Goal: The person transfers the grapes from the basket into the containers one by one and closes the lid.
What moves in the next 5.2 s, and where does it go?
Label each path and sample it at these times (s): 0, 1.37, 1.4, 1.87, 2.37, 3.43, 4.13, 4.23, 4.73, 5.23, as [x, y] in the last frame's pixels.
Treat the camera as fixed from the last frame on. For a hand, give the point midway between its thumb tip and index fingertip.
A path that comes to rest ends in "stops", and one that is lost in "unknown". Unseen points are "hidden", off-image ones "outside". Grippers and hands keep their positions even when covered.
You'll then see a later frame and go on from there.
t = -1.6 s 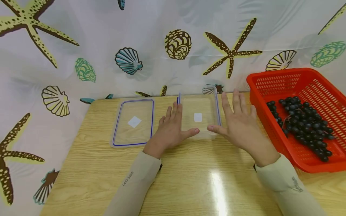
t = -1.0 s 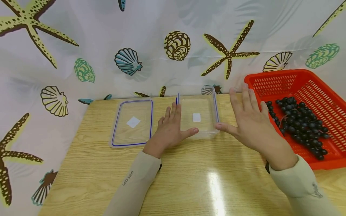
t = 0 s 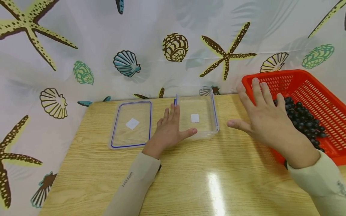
bunch of black grapes: [303, 115] [303, 115] [303, 115] [303, 115] [303, 115] hidden [300, 111] [301, 111] [305, 107] [307, 105]
right hand: [218, 104] [255, 84] [256, 83] [261, 86] [259, 92] unknown

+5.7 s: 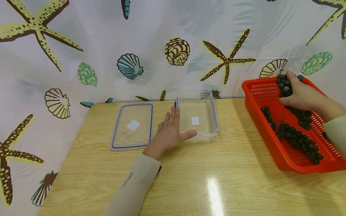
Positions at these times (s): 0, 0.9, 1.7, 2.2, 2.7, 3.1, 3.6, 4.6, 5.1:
bunch of black grapes: [296, 101] [237, 93] [202, 104] [193, 112] [191, 113] [187, 114] stops
right hand: [262, 86] [210, 80] [182, 91] [175, 99] [174, 101] [172, 104] [180, 101] [180, 108] [178, 109]

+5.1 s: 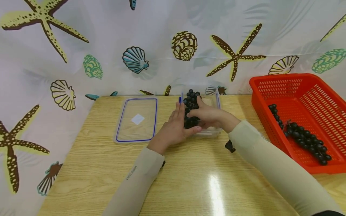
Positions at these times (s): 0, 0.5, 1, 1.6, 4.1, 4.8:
bunch of black grapes: [277, 118] [277, 118] [277, 118] [277, 118] [278, 112] [282, 98]
right hand: [183, 105] [186, 102] [200, 92] [240, 82] [242, 109] [251, 95]

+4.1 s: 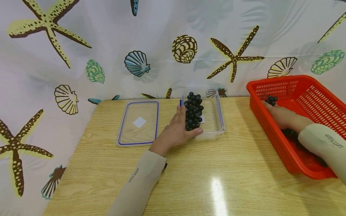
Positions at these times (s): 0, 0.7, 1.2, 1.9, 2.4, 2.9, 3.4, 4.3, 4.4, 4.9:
bunch of black grapes: [278, 112] [281, 98] [275, 92] [249, 86] [232, 88] [222, 88] [213, 100] [209, 110] stops
right hand: [242, 109] [251, 96] [245, 90] [223, 86] [210, 86] [200, 87] [193, 95] [188, 102] [189, 103] [192, 106]

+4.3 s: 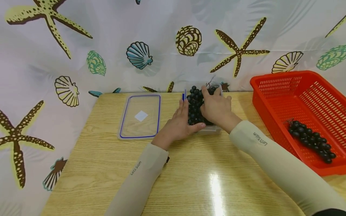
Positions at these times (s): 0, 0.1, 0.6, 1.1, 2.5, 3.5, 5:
right hand: [191, 97] [191, 97] [195, 101] [198, 91] [201, 94] [215, 71] [262, 113]

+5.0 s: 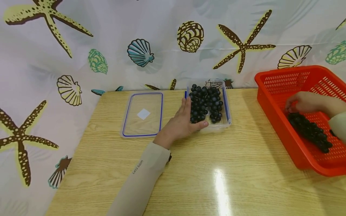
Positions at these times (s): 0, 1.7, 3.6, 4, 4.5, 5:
bunch of black grapes: [310, 131] [298, 119] [302, 118] [300, 118] [302, 117] [304, 103]
right hand: [267, 110] [259, 115] unknown

